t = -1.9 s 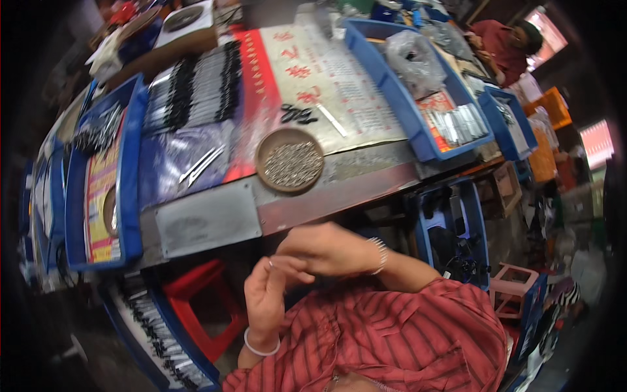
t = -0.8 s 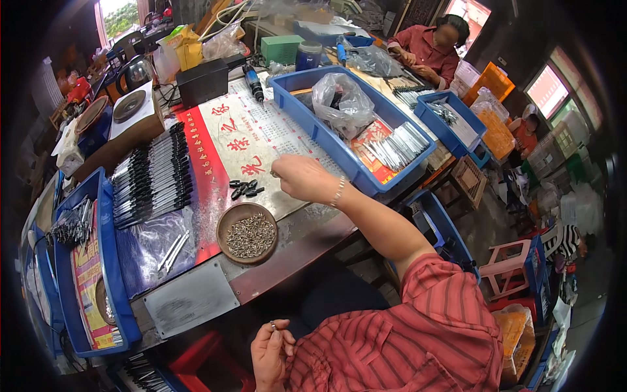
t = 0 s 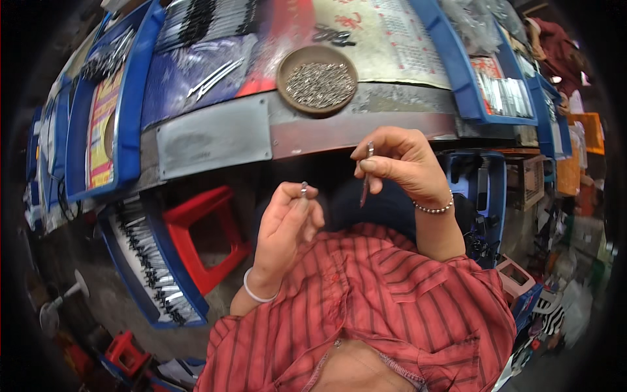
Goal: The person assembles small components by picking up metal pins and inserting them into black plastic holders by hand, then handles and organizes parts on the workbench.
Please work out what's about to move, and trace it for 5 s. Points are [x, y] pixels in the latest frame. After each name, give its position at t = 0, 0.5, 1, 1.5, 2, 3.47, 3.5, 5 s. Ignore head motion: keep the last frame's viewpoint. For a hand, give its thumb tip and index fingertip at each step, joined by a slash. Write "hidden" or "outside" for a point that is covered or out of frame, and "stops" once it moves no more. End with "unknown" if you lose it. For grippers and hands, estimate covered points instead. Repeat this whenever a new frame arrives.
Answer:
clear pen barrel with metal tip: [366, 176] [342, 180] [296, 194] [303, 217] [302, 209] [320, 202] [320, 201] [327, 202]
clear pen barrel with metal tip: [304, 193] [300, 190] [285, 190] [294, 200] [292, 194] [304, 187] [306, 186] [322, 203]
left hand: [302, 201]/[311, 193] [299, 197]/[309, 189] [296, 187]/[310, 194] [307, 205]/[314, 209] [309, 199]/[313, 208] [303, 194]/[308, 189] [304, 194]/[307, 189] [314, 177]/[329, 188]
right hand: [367, 160]/[357, 156] [345, 166]/[334, 161] [321, 229]/[307, 221] [322, 186]/[316, 183] [328, 194]/[323, 184] [327, 187]/[324, 183] [326, 187]/[324, 182] [326, 174]/[332, 181]

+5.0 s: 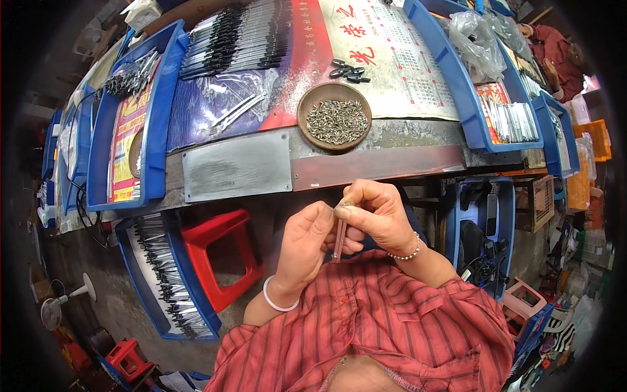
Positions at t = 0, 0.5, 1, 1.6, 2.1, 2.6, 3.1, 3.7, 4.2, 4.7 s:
left hand: [331, 210]/[344, 219] [329, 222]/[349, 234] [320, 222]/[339, 235] [330, 221]/[345, 234] [323, 225]/[339, 237] [328, 225]/[343, 238] [336, 225]/[347, 241] [336, 230]/[350, 244] [337, 228]/[351, 242] [328, 225]/[341, 240]
right hand: [342, 207]/[347, 213] [379, 86]/[378, 79] [363, 57]/[366, 56] [353, 52]/[354, 52] [320, 57]/[321, 52] [354, 54]/[348, 52] [338, 82]/[331, 72] [393, 73]/[388, 60] [378, 74]/[374, 66] [355, 71]/[360, 67]

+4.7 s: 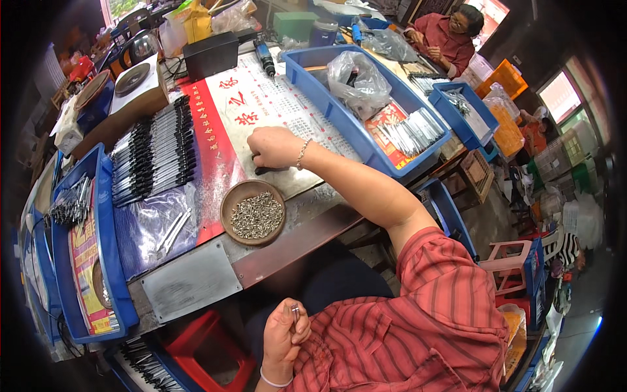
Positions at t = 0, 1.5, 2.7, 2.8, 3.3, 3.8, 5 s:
clear pen barrel with metal tip: [296, 314] [298, 317] [285, 313] [285, 313] [287, 312] [281, 309] [284, 317]
clear pen barrel with metal tip: [293, 312] [295, 317] [283, 313] [282, 313] [285, 313] [278, 309] [281, 317]
black plastic pen cap: hidden [290, 299] [279, 299] [279, 300] [280, 294] [273, 294] [278, 297]
left hand: [284, 305]/[301, 312] [281, 303]/[302, 304] [267, 300]/[290, 300] [266, 301]/[291, 300] [268, 297]/[288, 297] [260, 296]/[282, 296] [269, 303]/[287, 300]
right hand: [258, 158]/[262, 152] [282, 284]/[285, 295] [269, 281]/[272, 293] [269, 281]/[272, 293] [270, 274]/[272, 287] [261, 279]/[265, 289] [270, 236]/[245, 179]

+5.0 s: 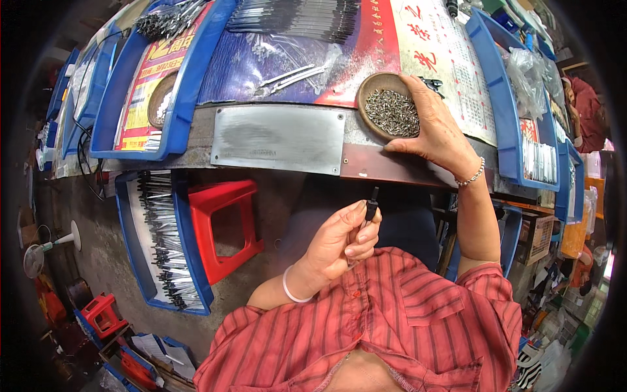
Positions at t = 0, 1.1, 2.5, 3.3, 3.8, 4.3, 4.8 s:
clear pen barrel with metal tip: [362, 230] [367, 231] [361, 221] [378, 237] [380, 237] [370, 228] [375, 233]
clear pen barrel with metal tip: [360, 229] [365, 230] [359, 220] [376, 235] [378, 236] [367, 227] [373, 231]
black plastic pen cap: [371, 207] [375, 211] [368, 198] [388, 215] [389, 219] [378, 209] [382, 215]
left hand: [358, 207]/[377, 216] [364, 210]/[379, 220] [355, 195]/[374, 206] [374, 213]/[392, 223] [376, 215]/[395, 226] [367, 206]/[383, 215] [372, 214]/[386, 223]
right hand: [392, 143]/[407, 77] [425, 87]/[417, 72] [410, 226]/[411, 213] [459, 342]/[460, 346] [439, 309]/[447, 312] [443, 269]/[452, 250] [471, 381]/[521, 347]

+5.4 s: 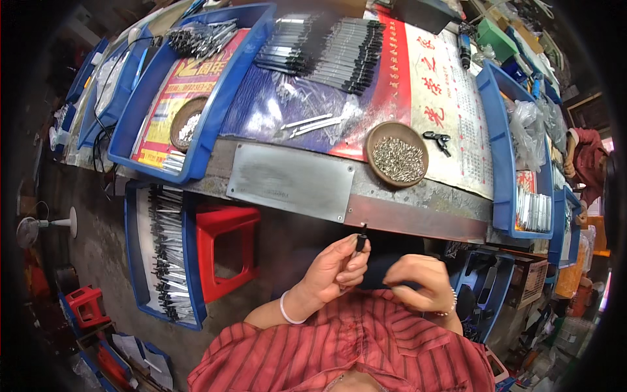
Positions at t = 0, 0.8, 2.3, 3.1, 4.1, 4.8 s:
clear pen barrel with metal tip: [354, 259] [355, 279] [336, 279] [344, 286] [333, 268] [363, 289]
clear pen barrel with metal tip: [351, 258] [352, 277] [333, 277] [341, 285] [330, 267] [360, 287]
black plastic pen cap: [361, 241] [362, 261] [344, 259] [349, 269] [338, 249] [373, 269]
left hand: [351, 239]/[366, 247] [353, 256]/[365, 267] [336, 253]/[351, 264] [339, 263]/[352, 276] [327, 242]/[342, 258] [365, 261]/[375, 277]
right hand: [393, 287]/[393, 280] [345, 250]/[346, 241] [347, 226]/[344, 216] [341, 232]/[340, 222] [337, 228]/[338, 221] [347, 251]/[342, 245]

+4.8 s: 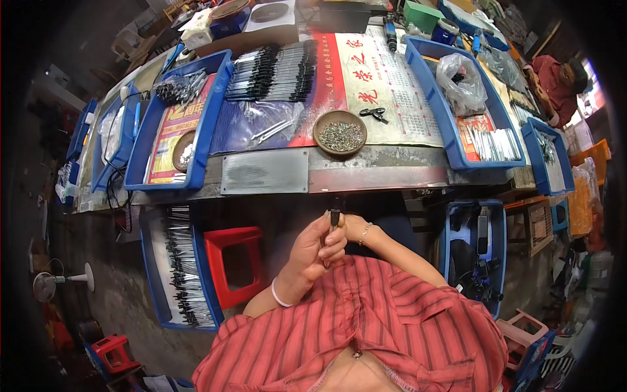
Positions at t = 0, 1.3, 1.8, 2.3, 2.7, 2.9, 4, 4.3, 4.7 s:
clear pen barrel with metal tip: [331, 235] [346, 212] [347, 209] [341, 208] [339, 204] [341, 201] [337, 186] [329, 181] [349, 201]
clear pen barrel with metal tip: [328, 234] [343, 211] [344, 209] [338, 207] [337, 203] [339, 201] [335, 185] [327, 180] [347, 200]
black plastic pen cap: [334, 217] [350, 195] [350, 192] [345, 192] [343, 187] [345, 184] [340, 170] [331, 166] [355, 188]
left hand: [326, 212]/[337, 223] [338, 192]/[354, 202] [339, 191]/[355, 201] [332, 188]/[350, 198] [333, 184]/[350, 193] [332, 182]/[349, 191] [327, 168]/[345, 174] [320, 164]/[337, 172] [343, 176]/[350, 194]
right hand: [333, 231]/[328, 229] [350, 177]/[351, 185] [351, 173]/[352, 183] [344, 170]/[345, 179] [343, 167]/[343, 176] [344, 163]/[344, 172] [340, 148]/[339, 159] [356, 154]/[351, 161] [332, 200]/[331, 191]

